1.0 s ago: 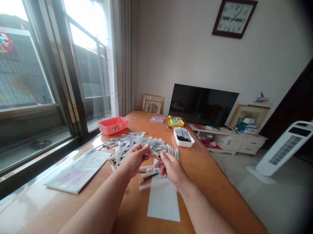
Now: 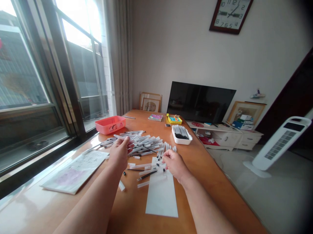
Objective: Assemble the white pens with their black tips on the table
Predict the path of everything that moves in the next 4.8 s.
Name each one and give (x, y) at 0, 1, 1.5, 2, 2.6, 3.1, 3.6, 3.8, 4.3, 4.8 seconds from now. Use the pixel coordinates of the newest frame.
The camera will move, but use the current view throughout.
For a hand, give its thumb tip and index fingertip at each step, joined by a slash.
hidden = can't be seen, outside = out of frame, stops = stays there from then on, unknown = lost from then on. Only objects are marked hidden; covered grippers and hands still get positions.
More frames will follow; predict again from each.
white pen: hidden (176, 155) (177, 154) (152, 156) (152, 154) (153, 154) (157, 153) (157, 155) (152, 150) (150, 150)
left hand: (131, 136)/(129, 142) (142, 161)/(146, 161) (141, 162)/(145, 163) (145, 142)/(149, 141) (146, 143)/(148, 146) (137, 139)/(137, 144) (151, 149)/(152, 150) (154, 150)/(157, 151) (145, 143)/(145, 143) (145, 142)/(144, 145)
right hand: (164, 159)/(163, 159) (180, 158)/(182, 160) (180, 161)/(181, 161) (158, 162)/(158, 164) (156, 152)/(153, 162) (156, 158)/(158, 165) (158, 155)/(159, 158) (155, 156)/(155, 157) (161, 150)/(157, 160) (157, 154)/(158, 161)

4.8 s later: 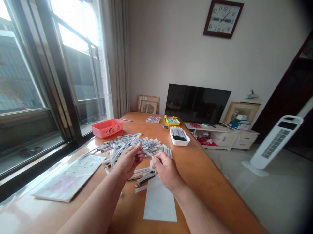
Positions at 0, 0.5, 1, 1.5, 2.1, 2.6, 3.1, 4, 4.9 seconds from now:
white pen: (147, 153) (149, 155) (148, 155) (148, 155) (148, 155) (149, 155) (139, 147) hidden hidden
left hand: (142, 145)/(141, 148) (146, 147)/(143, 151) (146, 147)/(142, 152) (146, 148)/(141, 153) (145, 148)/(141, 153) (146, 148)/(141, 154) (143, 145)/(142, 148) (147, 163)/(149, 160) (141, 161)/(143, 160)
right hand: (154, 157)/(155, 164) (153, 158)/(154, 163) (152, 157)/(153, 161) (153, 157)/(153, 162) (153, 158)/(153, 163) (152, 159)/(152, 162) (154, 162)/(153, 163) (176, 161)/(177, 162) (175, 161)/(176, 163)

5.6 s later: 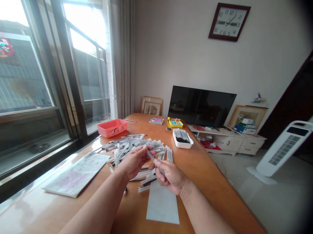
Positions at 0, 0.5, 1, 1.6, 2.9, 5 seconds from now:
white pen: (155, 161) (151, 159) (158, 157) (155, 158) (153, 154) (149, 153)
right hand: (156, 159)/(152, 170) (154, 165)/(156, 170) (160, 161)/(161, 168) (156, 160)/(155, 163) (158, 157)/(156, 166) unknown

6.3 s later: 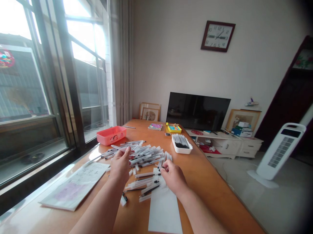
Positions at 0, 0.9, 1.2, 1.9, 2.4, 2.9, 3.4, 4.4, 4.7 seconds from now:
white pen: hidden (172, 163) (172, 163) (175, 163) (168, 165) (158, 168) (153, 166) (160, 161) (156, 161)
left hand: (132, 146)/(131, 151) (148, 170)/(149, 169) (145, 171)/(149, 172) (142, 167)/(143, 170) (146, 157)/(147, 157) (149, 155)/(152, 155) (143, 152)/(143, 155) (155, 161)/(156, 162) (152, 157)/(154, 157)
right hand: (163, 169)/(165, 171) (176, 160)/(174, 162) (174, 170)/(178, 172) (178, 171)/(180, 171) (170, 169)/(171, 171) (158, 167)/(156, 175) (156, 171)/(159, 178) (160, 167)/(163, 168) unknown

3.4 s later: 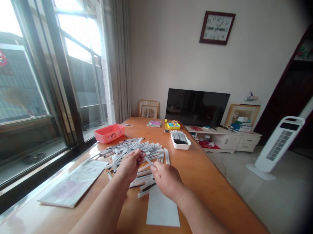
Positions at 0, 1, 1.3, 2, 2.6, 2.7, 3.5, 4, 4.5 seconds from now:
white pen: (150, 162) (158, 158) (153, 157) (154, 156) (151, 156) (151, 156) (150, 157) stops
left hand: (140, 149)/(141, 152) (152, 157)/(154, 158) (150, 154)/(151, 153) (149, 153)/(149, 152) (148, 153)/(147, 154) (147, 152)/(146, 154) (147, 151)/(145, 155) (150, 153)/(147, 157) (149, 153)/(146, 158)
right hand: (153, 167)/(156, 174) (158, 163)/(160, 165) unknown

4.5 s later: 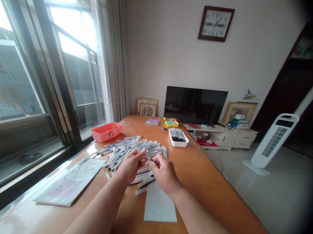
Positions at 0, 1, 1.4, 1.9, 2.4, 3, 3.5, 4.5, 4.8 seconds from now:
white pen: (147, 157) (144, 155) (132, 148) (126, 141) hidden hidden hidden hidden hidden
white pen: hidden hidden hidden hidden (168, 156) (168, 155) (171, 152) (162, 151) (160, 153)
left hand: (146, 151)/(143, 156) (143, 149)/(140, 153) (139, 147)/(135, 151) (134, 145)/(133, 146) (143, 161)/(143, 157) (140, 162)/(141, 167) unknown
right hand: (152, 162)/(153, 165) (155, 156)/(157, 160) (158, 157)/(162, 157) (160, 158)/(160, 157) (173, 156)/(174, 156) (171, 165)/(172, 164) (175, 159)/(176, 160) (168, 149)/(169, 154) (167, 148)/(167, 152)

